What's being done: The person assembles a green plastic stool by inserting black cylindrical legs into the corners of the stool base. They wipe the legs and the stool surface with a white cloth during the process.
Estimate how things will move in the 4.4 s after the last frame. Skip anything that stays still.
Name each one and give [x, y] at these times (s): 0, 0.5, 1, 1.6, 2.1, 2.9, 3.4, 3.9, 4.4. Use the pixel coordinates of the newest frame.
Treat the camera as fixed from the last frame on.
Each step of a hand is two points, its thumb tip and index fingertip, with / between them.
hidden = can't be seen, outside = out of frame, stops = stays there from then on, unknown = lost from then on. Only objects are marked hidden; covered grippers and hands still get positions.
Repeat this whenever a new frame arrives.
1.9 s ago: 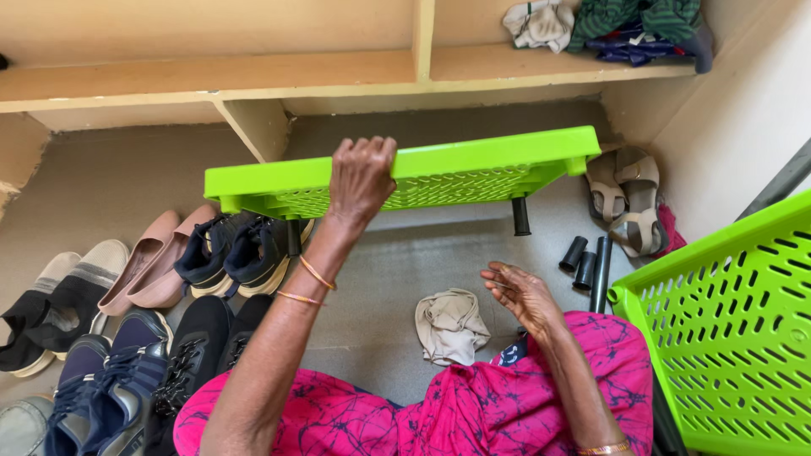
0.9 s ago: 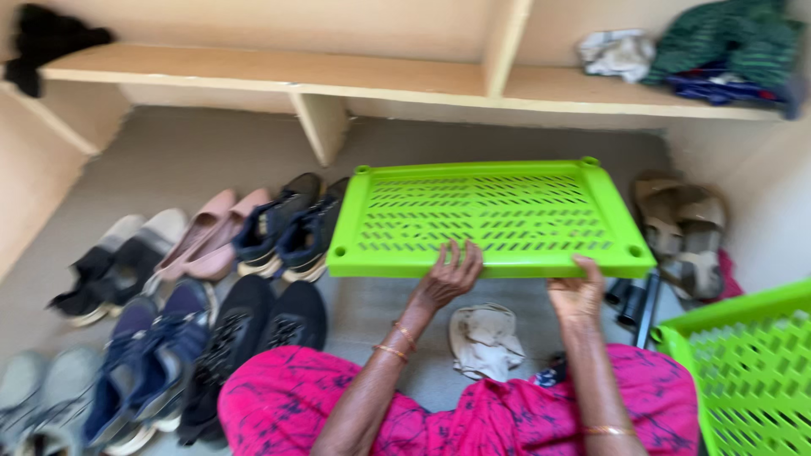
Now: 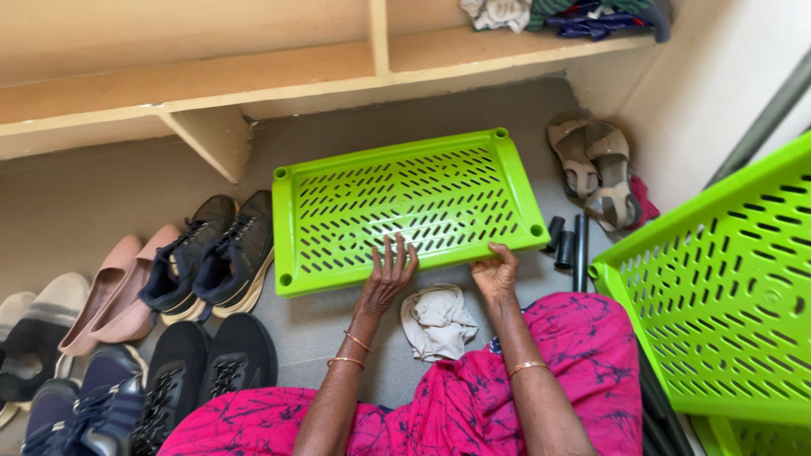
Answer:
short black cylindrical leg: [554, 234] [554, 234] [546, 240] [558, 226] [437, 240] [378, 239] [366, 240] [353, 242] [370, 230]
white wiping cloth: [438, 322] [438, 322] [438, 322] [438, 322] [438, 322] [425, 327] [377, 232] [407, 246] [420, 228]
left hand: [401, 262]/[406, 242] [396, 264]/[401, 242] [396, 257]/[402, 232] [403, 270]/[410, 239] [426, 245]/[421, 226] [371, 229]/[373, 225] [384, 238]/[385, 225] [383, 238]/[375, 227] [382, 233]/[364, 231]
right hand: [492, 247]/[490, 233] [538, 249]/[532, 247] [544, 220]/[559, 217] [552, 208]/[567, 191] [458, 217]/[463, 212] [425, 330]/[423, 307] [388, 245]/[387, 223] [412, 211]/[407, 234] [428, 218]/[432, 208]

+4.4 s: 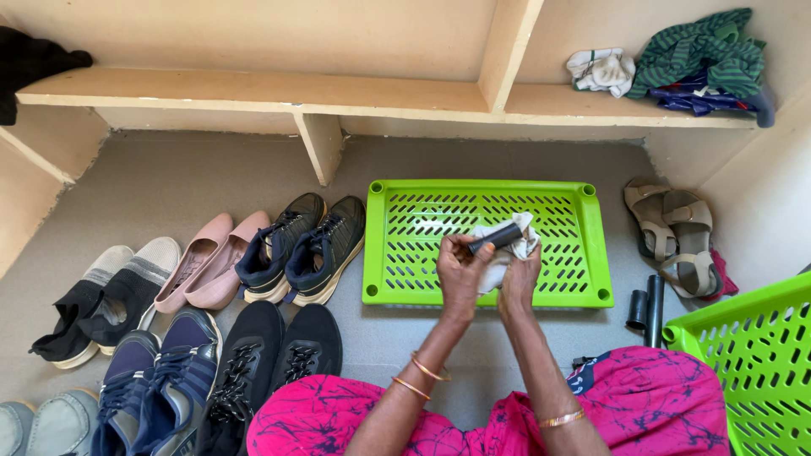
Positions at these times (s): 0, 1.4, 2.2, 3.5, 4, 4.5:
short black cylindrical leg: [494, 239] [483, 231] [465, 233] [479, 232] [468, 233] [468, 250]
white wiping cloth: [507, 248] [479, 278] [488, 250] [488, 249] [479, 255] [481, 267]
left hand: [489, 245]/[470, 241] [474, 231]/[467, 202] [464, 228]/[444, 223] [469, 227]/[467, 218] [465, 223]/[467, 220] [466, 230]/[468, 222]
right hand: [521, 240]/[522, 232] [484, 255]/[480, 241] [515, 234]/[507, 224] [473, 241]/[482, 226] [461, 249]/[479, 223] [478, 248]/[469, 236]

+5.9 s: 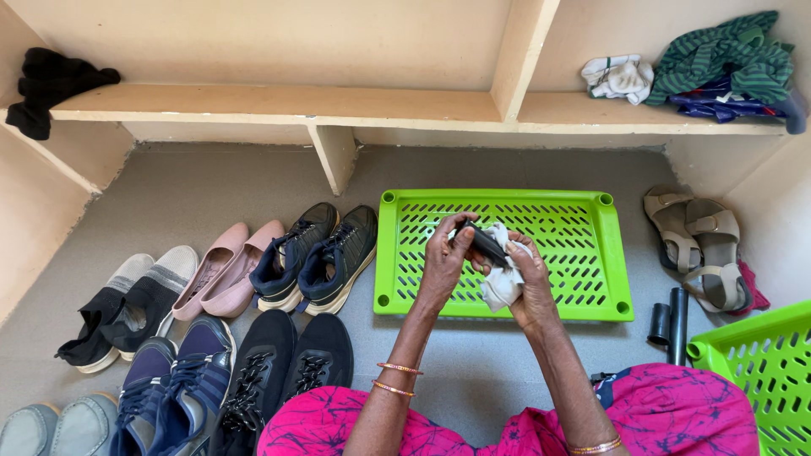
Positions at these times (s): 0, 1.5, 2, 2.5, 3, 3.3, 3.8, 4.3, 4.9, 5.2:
short black cylindrical leg: [484, 244] [462, 230] [477, 246] [482, 259] [449, 236] [450, 247] [461, 244] [463, 232] [470, 240] [473, 243]
white wiping cloth: [501, 272] [518, 257] [512, 246] [499, 267] [524, 263] [496, 265] [501, 252] [480, 250] [487, 256] [485, 258]
left hand: [472, 229]/[476, 219] [453, 223]/[465, 219] [458, 225]/[474, 246] [466, 232]/[478, 247] [442, 223]/[443, 211] [445, 226]/[442, 221] [452, 231]/[444, 229] [464, 235]/[455, 231] [464, 231]/[457, 220] [467, 238]/[467, 218]
right hand: [512, 244]/[508, 234] [515, 254]/[517, 246] [519, 231]/[514, 222] [497, 226]/[492, 233] [532, 229]/[525, 241] [506, 245]/[511, 229] [499, 252]/[505, 237] [480, 239]/[484, 230] [487, 244]/[479, 239] [488, 243]/[473, 239]

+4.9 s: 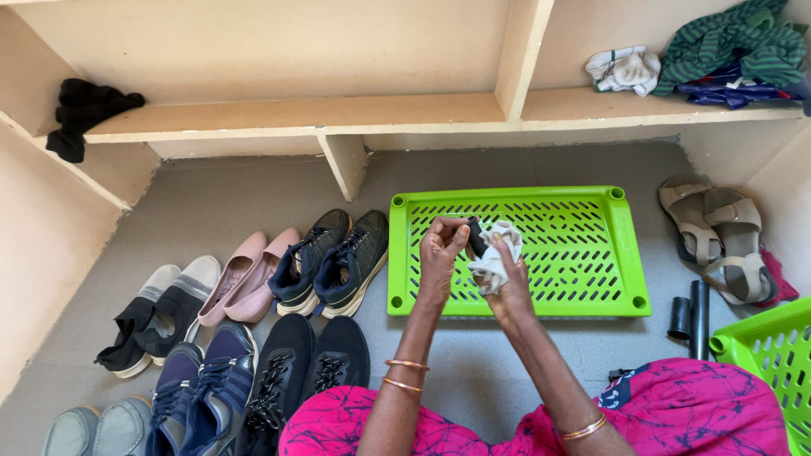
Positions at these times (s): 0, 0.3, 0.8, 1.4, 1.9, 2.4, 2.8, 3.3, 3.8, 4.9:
short black cylindrical leg: [478, 239] [480, 242] [464, 231] [480, 243] [477, 241] [474, 240] [472, 239] [476, 238] [462, 226] [494, 231]
white wiping cloth: [497, 256] [495, 258] [477, 250] [500, 262] [494, 271] [477, 251] [493, 260] [494, 261] [492, 255] [529, 220]
left hand: [471, 231]/[464, 221] [474, 238]/[473, 219] [461, 222]/[458, 214] [469, 226]/[465, 216] [468, 235]/[470, 219] [465, 233]/[466, 221] [466, 227]/[463, 216] [476, 235]/[471, 216] [460, 220]/[450, 205] [498, 247]/[498, 213]
right hand: [496, 243]/[488, 239] [497, 242]/[483, 239] [465, 258]/[488, 233] [505, 247]/[486, 242] [504, 247]/[475, 255] [460, 264]/[483, 232] [492, 245]/[480, 238] [505, 244]/[487, 237] [483, 251]/[496, 234] [532, 204]/[525, 196]

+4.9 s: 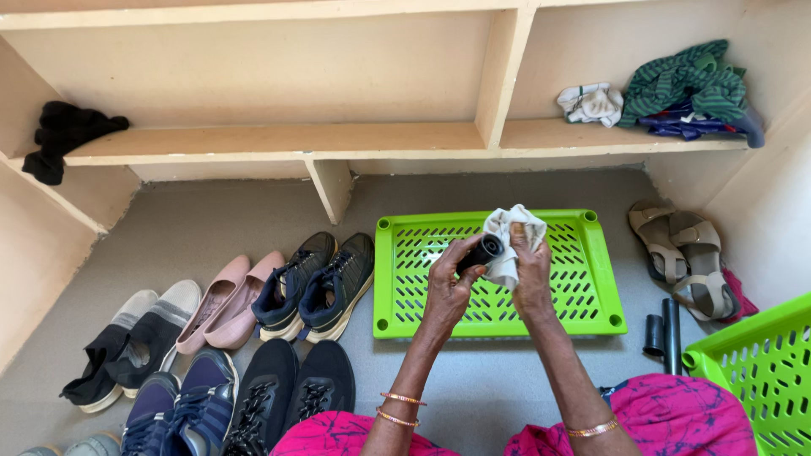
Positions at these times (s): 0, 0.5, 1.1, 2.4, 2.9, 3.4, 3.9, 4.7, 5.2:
green perforated plastic stool base: [494, 272] [494, 272] [494, 272] [494, 272] [503, 268] [493, 274] [502, 270] [562, 273] [550, 276]
short black cylindrical leg: [479, 255] [463, 254] [472, 265] [504, 300] [519, 316] [541, 326] [540, 324] [597, 243] [587, 245]
white wiping cloth: [512, 243] [509, 254] [474, 376] [504, 390] stops
left hand: [483, 269]/[482, 237] [465, 268]/[456, 248] [465, 272]/[464, 258] [502, 322]/[492, 289] [429, 325]/[432, 312] [392, 321]/[396, 299] [391, 327]/[401, 298] [420, 271]/[416, 252] [409, 270]/[403, 247]
right hand: [515, 228]/[507, 220] [514, 235]/[501, 230] [466, 387]/[470, 361] [506, 312]/[514, 283] [537, 322]/[521, 328] [553, 331]/[539, 328] [555, 333]/[548, 325] [619, 248]/[609, 247] [609, 259]/[609, 251]

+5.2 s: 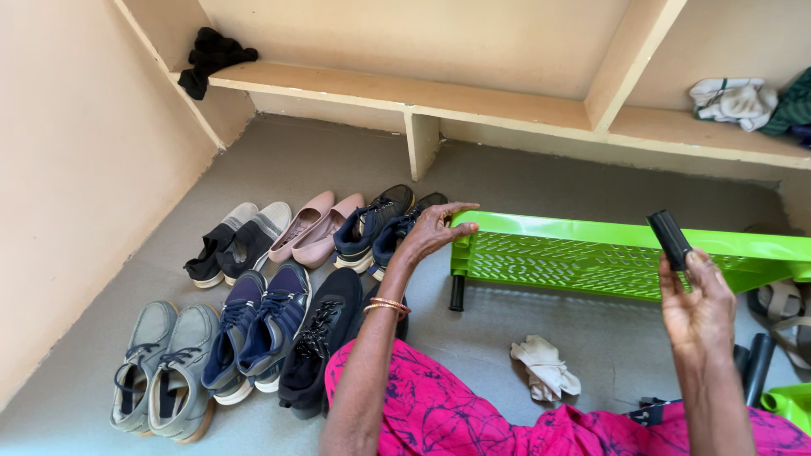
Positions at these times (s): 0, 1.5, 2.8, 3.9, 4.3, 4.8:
green perforated plastic stool base: [621, 260] [614, 231] [614, 231] [628, 239] [621, 232] [625, 240]
short black cylindrical leg: [670, 241] [487, 253] stops
left hand: [479, 227]/[476, 207] [500, 217]/[487, 211] [490, 211]/[496, 207] [495, 217]/[499, 212] [494, 216]/[497, 209] [492, 216]/[501, 203]
right hand: [693, 259]/[694, 252] [486, 270]/[490, 259] [467, 251]/[477, 260] [470, 250]/[487, 251] [466, 256]/[474, 255] [470, 253]/[486, 257]

